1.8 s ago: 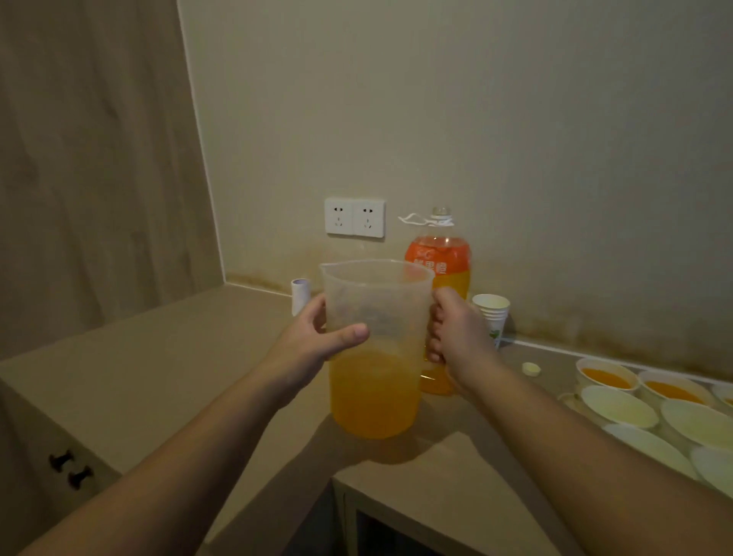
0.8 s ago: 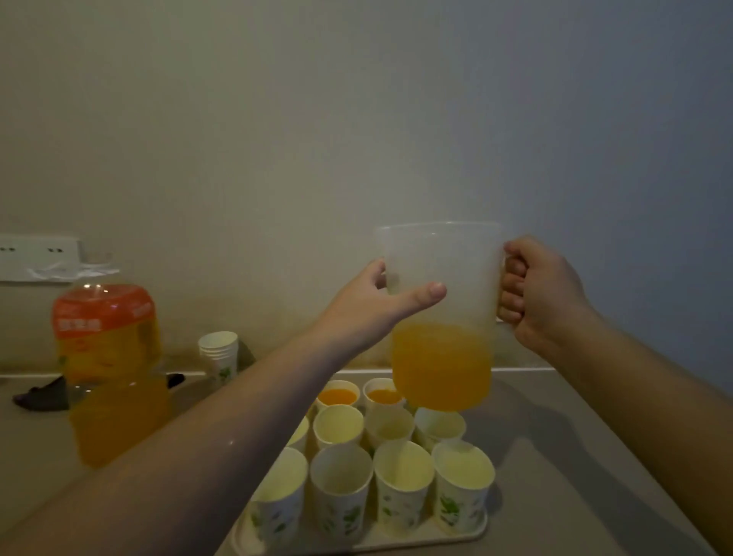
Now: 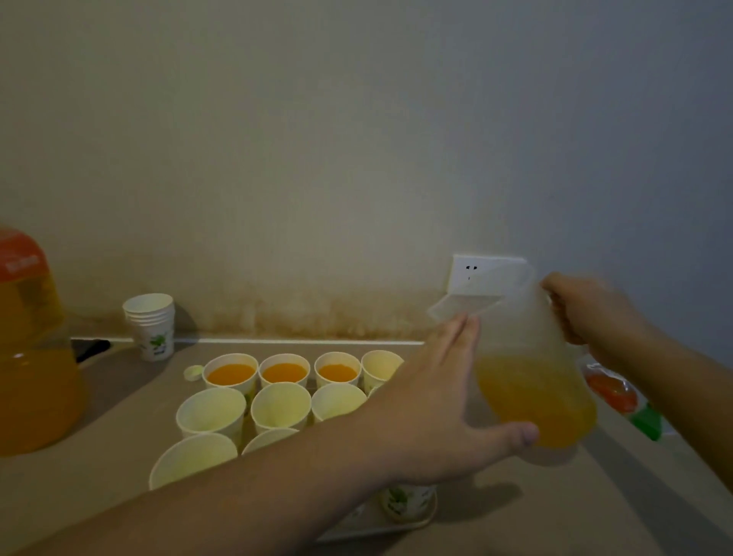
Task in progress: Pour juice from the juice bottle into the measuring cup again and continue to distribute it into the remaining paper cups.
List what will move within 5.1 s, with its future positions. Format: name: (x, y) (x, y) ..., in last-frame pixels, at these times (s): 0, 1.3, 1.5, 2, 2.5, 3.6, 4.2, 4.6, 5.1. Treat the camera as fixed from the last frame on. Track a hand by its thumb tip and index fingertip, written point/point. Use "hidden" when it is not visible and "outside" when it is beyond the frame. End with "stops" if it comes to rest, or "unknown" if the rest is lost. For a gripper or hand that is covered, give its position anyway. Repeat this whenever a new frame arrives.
translucent plastic measuring cup: (521, 355) (479, 366) (484, 360) (490, 357) (486, 358) (482, 360) (478, 361) (464, 326) (418, 311)
left hand: (537, 428)/(476, 302) (504, 454)/(443, 346) (509, 456)/(447, 347) (509, 461)/(448, 349) (509, 459)/(448, 347) (505, 458)/(445, 351) (484, 404)/(440, 317) (446, 342)/(424, 272) (375, 363)/(357, 248)
right hand: (544, 285)/(554, 305) (471, 296)/(486, 320) (473, 294)/(493, 313) (471, 290)/(498, 309) (472, 291)/(495, 310) (471, 294)/(491, 311) (490, 289)/(497, 307) (495, 258)/(498, 274) (436, 223)/(446, 237)

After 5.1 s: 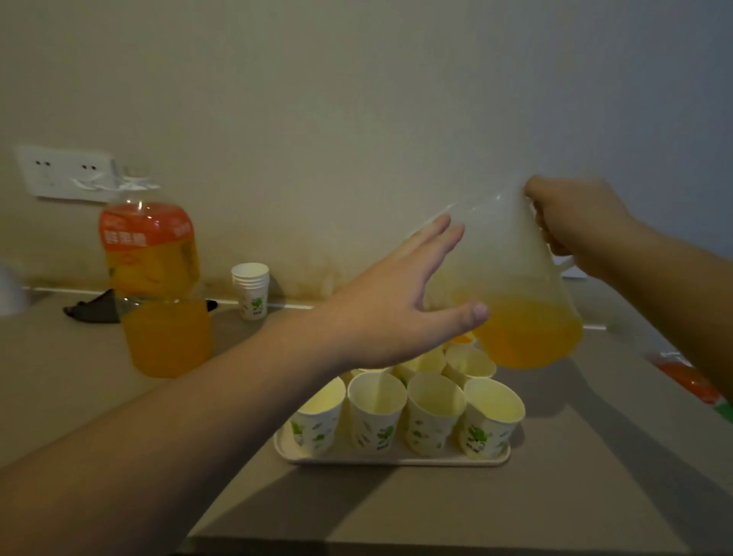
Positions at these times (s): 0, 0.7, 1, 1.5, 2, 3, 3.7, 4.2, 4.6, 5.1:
translucent plastic measuring cup: (506, 275) (453, 291) (444, 296) (433, 310) (427, 313) (427, 312) (432, 311) (430, 311) (426, 308) (467, 301)
left hand: (488, 303)/(465, 214) (417, 332)/(399, 239) (410, 361)/(385, 259) (407, 397)/(370, 287) (400, 409)/(362, 298) (406, 418)/(364, 305) (404, 421)/(363, 308) (403, 422)/(364, 308) (410, 407)/(372, 293) (456, 402)/(414, 287)
right hand: (527, 195)/(538, 208) (459, 208)/(468, 225) (437, 213)/(450, 226) (415, 230)/(430, 243) (400, 238)/(417, 246) (398, 236)/(420, 249) (396, 234)/(423, 253) (396, 236)/(421, 254) (412, 232)/(428, 246) (450, 222)/(468, 236)

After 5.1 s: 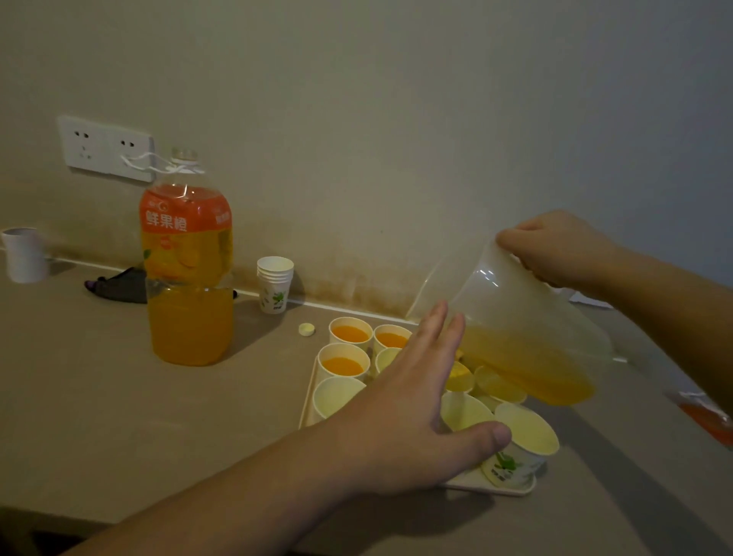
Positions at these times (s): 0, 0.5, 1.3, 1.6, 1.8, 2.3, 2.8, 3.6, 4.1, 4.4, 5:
translucent plastic measuring cup: (511, 323) (532, 337) (525, 337) (525, 339) (526, 339) (523, 337) (522, 336) (520, 339) (537, 334) (564, 342) (574, 348)
left hand: (510, 432)/(467, 305) (529, 463)/(479, 327) (523, 472)/(471, 335) (524, 476)/(475, 336) (523, 475)/(472, 336) (520, 475)/(471, 338) (519, 476)/(470, 338) (521, 475)/(471, 336) (556, 466)/(509, 327) (581, 479)/(528, 337) (588, 501)/(532, 356)
right hand: (501, 240)/(519, 257) (503, 256)/(531, 278) (493, 259)/(524, 281) (496, 259)/(526, 282) (493, 256)/(521, 281) (489, 256)/(511, 279) (487, 257)/(517, 280) (492, 259)/(521, 280) (529, 258)/(547, 276) (546, 265)/(574, 283) (535, 270)/(568, 296)

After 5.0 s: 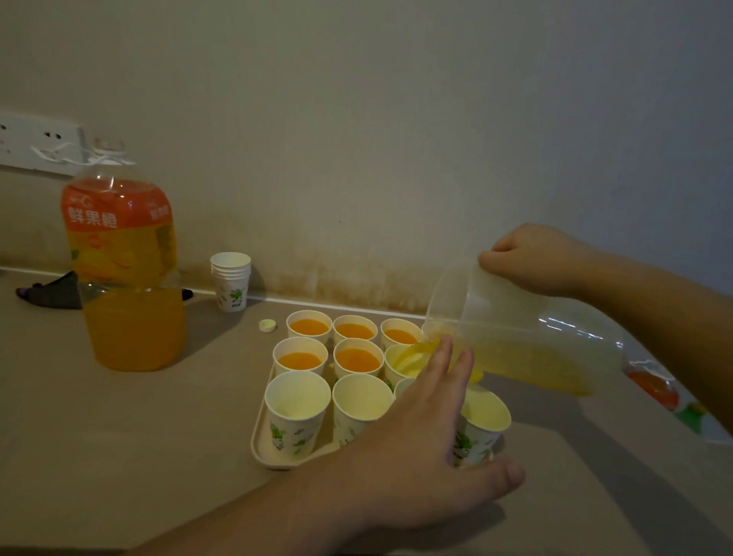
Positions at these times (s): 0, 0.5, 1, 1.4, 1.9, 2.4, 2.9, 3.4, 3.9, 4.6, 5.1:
translucent plastic measuring cup: (521, 327) (517, 327) (515, 324) (512, 321) (519, 329) (550, 341) (578, 349) (579, 344) (568, 339) (542, 326) (529, 326)
left hand: (526, 472)/(477, 337) (522, 476)/(474, 340) (520, 478)/(473, 339) (519, 476)/(473, 340) (538, 472)/(493, 337) (591, 478)/(546, 339) (597, 487)/(542, 349) (597, 495)/(537, 357) (590, 499)/(536, 364) (576, 490)/(523, 361) (572, 496)/(518, 362)
right hand: (483, 253)/(515, 276) (475, 256)/(507, 275) (468, 254)/(502, 276) (464, 252)/(494, 276) (500, 256)/(525, 278) (551, 269)/(571, 295) (546, 270)/(573, 299) (529, 274)/(560, 299) (515, 272)/(537, 296) (487, 268)/(516, 288) (480, 274)/(517, 291)

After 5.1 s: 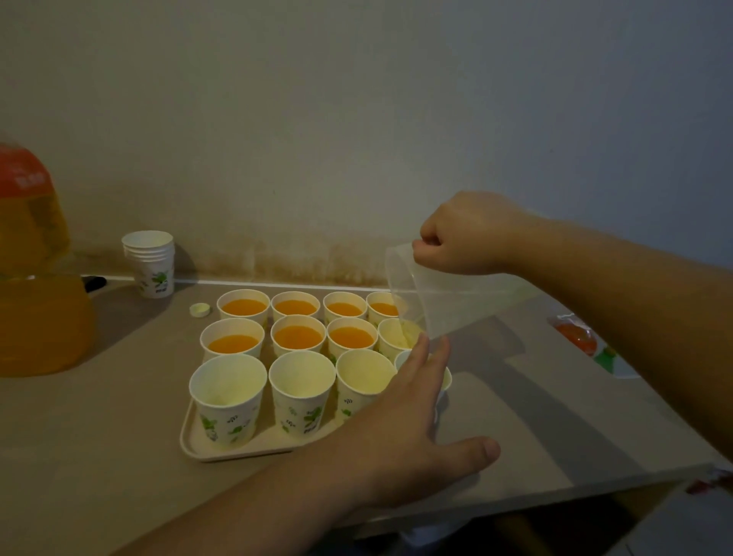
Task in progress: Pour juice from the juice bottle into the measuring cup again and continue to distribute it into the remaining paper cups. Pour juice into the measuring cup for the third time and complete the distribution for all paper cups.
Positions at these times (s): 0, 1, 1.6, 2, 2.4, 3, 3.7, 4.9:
translucent plastic measuring cup: (464, 287) (346, 217) outside outside outside outside outside outside
large orange juice bottle: (37, 259) (37, 259) (37, 259) (37, 259) (37, 259) (37, 259) (12, 248) outside
left hand: (503, 444)/(454, 323) (307, 198)/(251, 131) outside outside outside outside outside outside
right hand: (416, 238)/(452, 253) (418, 129)/(418, 159) (79, 197)/(76, 226) outside outside outside outside/(55, 227) outside

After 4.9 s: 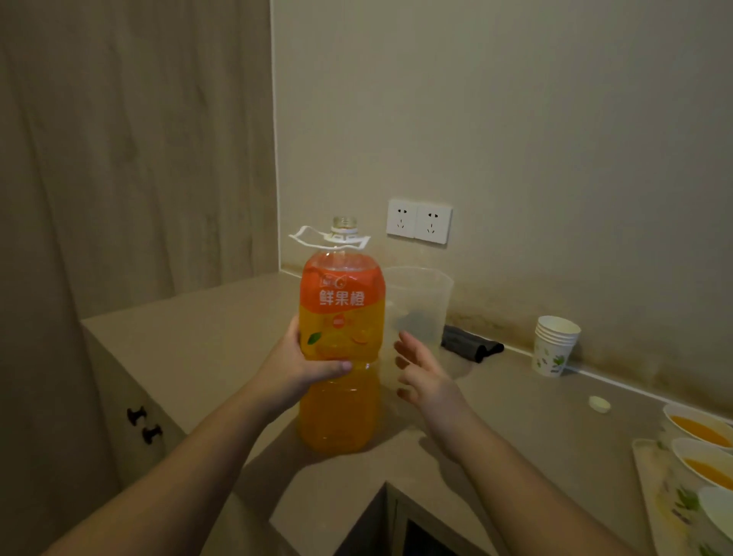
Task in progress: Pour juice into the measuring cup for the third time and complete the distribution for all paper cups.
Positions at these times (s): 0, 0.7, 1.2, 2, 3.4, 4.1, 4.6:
translucent plastic measuring cup: (412, 321) (401, 314) (446, 342) (483, 359) stops
large orange juice bottle: (341, 342) (320, 321) (375, 325) (377, 312) (367, 270) (369, 260) (369, 259)
left hand: (355, 367)/(336, 312) (334, 340)/(318, 298) (394, 346)/(370, 302) (398, 334)/(365, 277) (372, 299)/(385, 230) (367, 288)/(389, 223) (366, 285)/(391, 220)
right hand: (385, 364)/(397, 329) (371, 311)/(373, 308) (465, 320)/(458, 352) (540, 319)/(528, 355) stops

